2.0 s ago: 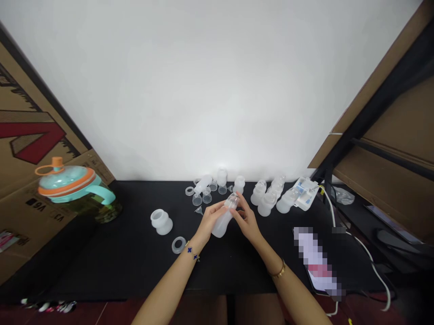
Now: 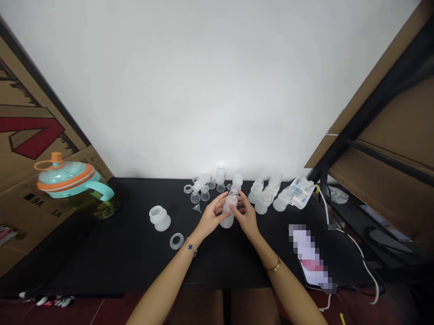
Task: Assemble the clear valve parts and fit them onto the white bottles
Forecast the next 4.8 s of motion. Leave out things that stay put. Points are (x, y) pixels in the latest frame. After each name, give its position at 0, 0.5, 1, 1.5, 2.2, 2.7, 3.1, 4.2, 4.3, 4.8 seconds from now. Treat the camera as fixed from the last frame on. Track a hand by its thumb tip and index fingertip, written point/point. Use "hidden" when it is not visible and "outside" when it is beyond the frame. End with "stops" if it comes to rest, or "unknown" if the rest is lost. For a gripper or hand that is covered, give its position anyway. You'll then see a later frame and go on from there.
white bottle with clear cap: (229, 209) (250, 207) (281, 207) (280, 203) (277, 205) stops
left hand: (232, 213)/(230, 192) (233, 214)/(229, 195) (228, 207)/(226, 198) (228, 207)/(227, 200) (228, 208)/(228, 204) (229, 209)/(229, 205) (229, 209)/(229, 206) (198, 199)/(206, 193) (197, 199)/(205, 192) (194, 200)/(193, 186)
right hand: (232, 205)/(236, 191) (253, 207)/(261, 192) (282, 202)/(297, 191) (280, 198)/(286, 187) (279, 196)/(281, 189) (280, 193)/(281, 192) (284, 191)/(283, 192) (224, 211)/(221, 204) stops

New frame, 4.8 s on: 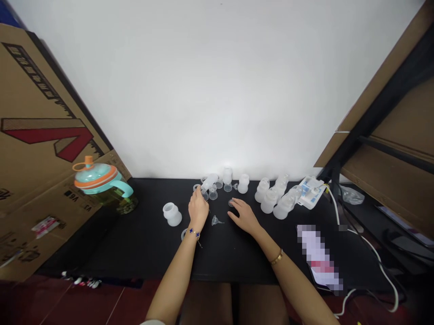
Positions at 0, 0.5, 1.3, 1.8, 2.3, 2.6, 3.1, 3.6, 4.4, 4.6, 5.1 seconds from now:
clear pointed valve: (216, 220) (216, 220) (216, 220) (216, 220) (216, 220) (216, 220) (216, 220) (216, 220) (223, 219) (224, 218) (226, 216)
left hand: (202, 199)/(201, 186) (209, 197)/(211, 186) (231, 205)/(233, 205) (230, 205)/(232, 205) (229, 204)/(231, 202) (215, 198)/(213, 195) (212, 215)/(199, 221) (216, 218)/(203, 223) (232, 210)/(227, 211) (233, 207)/(230, 207) (230, 200)/(229, 207)
right hand: (229, 212)/(228, 203) (236, 205)/(233, 199) stops

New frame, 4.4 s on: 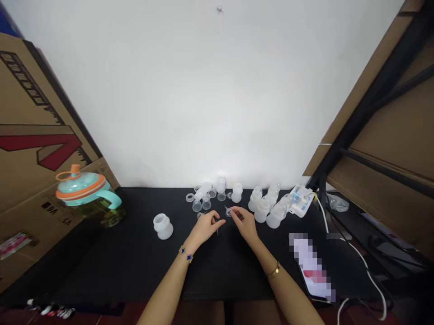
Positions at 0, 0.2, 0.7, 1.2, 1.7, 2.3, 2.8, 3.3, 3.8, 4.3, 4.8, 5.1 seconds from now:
clear pointed valve: (229, 212) (228, 212) (228, 213) (225, 216) (222, 222) (221, 222) (224, 222) (226, 216) stops
translucent screw collar ring: hidden hidden hidden (213, 217) (214, 218) (216, 222) (218, 220) (224, 215) stops
clear pointed valve: (217, 229) (218, 228) (220, 226) (223, 237) stops
left hand: (225, 220)/(220, 221) (227, 217)/(224, 217) (224, 209)/(223, 217) (212, 202)/(216, 209) (212, 203)/(215, 210) (211, 204)/(214, 209) (213, 204)/(216, 209) (220, 208)/(223, 208) (224, 213)/(225, 212) (225, 213)/(224, 213) stops
right hand: (232, 211)/(229, 210) (232, 212)/(230, 210) (232, 212)/(229, 211) (229, 216)/(226, 214) (225, 220)/(222, 220) (223, 221)/(222, 218) (224, 221)/(222, 221) (229, 215)/(229, 219) (230, 215)/(230, 218) (230, 215)/(229, 217) (227, 216)/(227, 213) (226, 218)/(225, 211)

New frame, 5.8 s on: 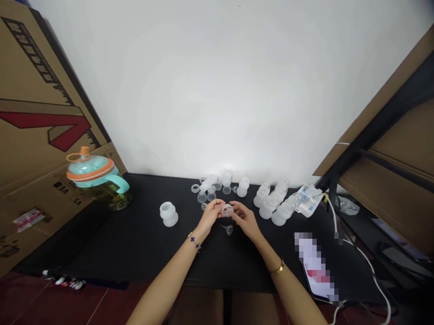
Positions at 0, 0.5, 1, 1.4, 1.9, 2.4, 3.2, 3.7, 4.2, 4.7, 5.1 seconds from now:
clear pointed valve: (227, 209) (226, 210) (225, 210) (225, 210) (225, 211) (224, 213) (225, 212) (227, 212) (235, 205) (233, 201) (231, 202)
translucent screw collar ring: (227, 210) (226, 210) (225, 210) (225, 210) (225, 211) (224, 213) (225, 213) (227, 213) (235, 205) (232, 206) (231, 207)
left hand: (227, 204)/(224, 205) (226, 204)/(224, 205) (226, 203)/(223, 204) (226, 203)/(223, 205) (225, 202)/(223, 205) (226, 202)/(223, 204) (226, 201)/(223, 204) (228, 202)/(226, 203) (235, 211)/(232, 201) (230, 207)/(228, 203) (230, 210)/(229, 205)
right hand: (230, 212)/(229, 204) (229, 215)/(228, 206) (229, 218)/(228, 206) (228, 218)/(227, 206) (228, 218)/(227, 206) (226, 219)/(226, 207) (229, 214)/(227, 209) (230, 211)/(230, 210) (239, 205)/(240, 201) (233, 210)/(233, 204) (233, 210)/(231, 206)

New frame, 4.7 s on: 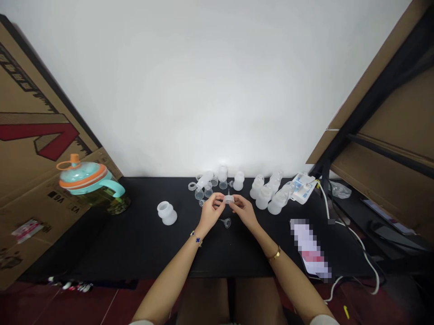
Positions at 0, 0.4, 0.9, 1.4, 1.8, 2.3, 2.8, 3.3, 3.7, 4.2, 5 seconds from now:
left hand: (226, 201)/(224, 198) (226, 203)/(225, 199) (226, 204)/(225, 201) (226, 204)/(225, 202) (226, 204)/(226, 202) (227, 206)/(229, 200) (228, 203)/(228, 204) (231, 207)/(231, 208) (231, 206)/(232, 208) (230, 206)/(230, 208) (231, 206)/(232, 205)
right hand: (229, 204)/(229, 198) (229, 204)/(228, 200) (230, 204)/(229, 202) (229, 204)/(228, 202) (229, 204)/(226, 202) (228, 205)/(227, 207) (234, 196)/(229, 198) stops

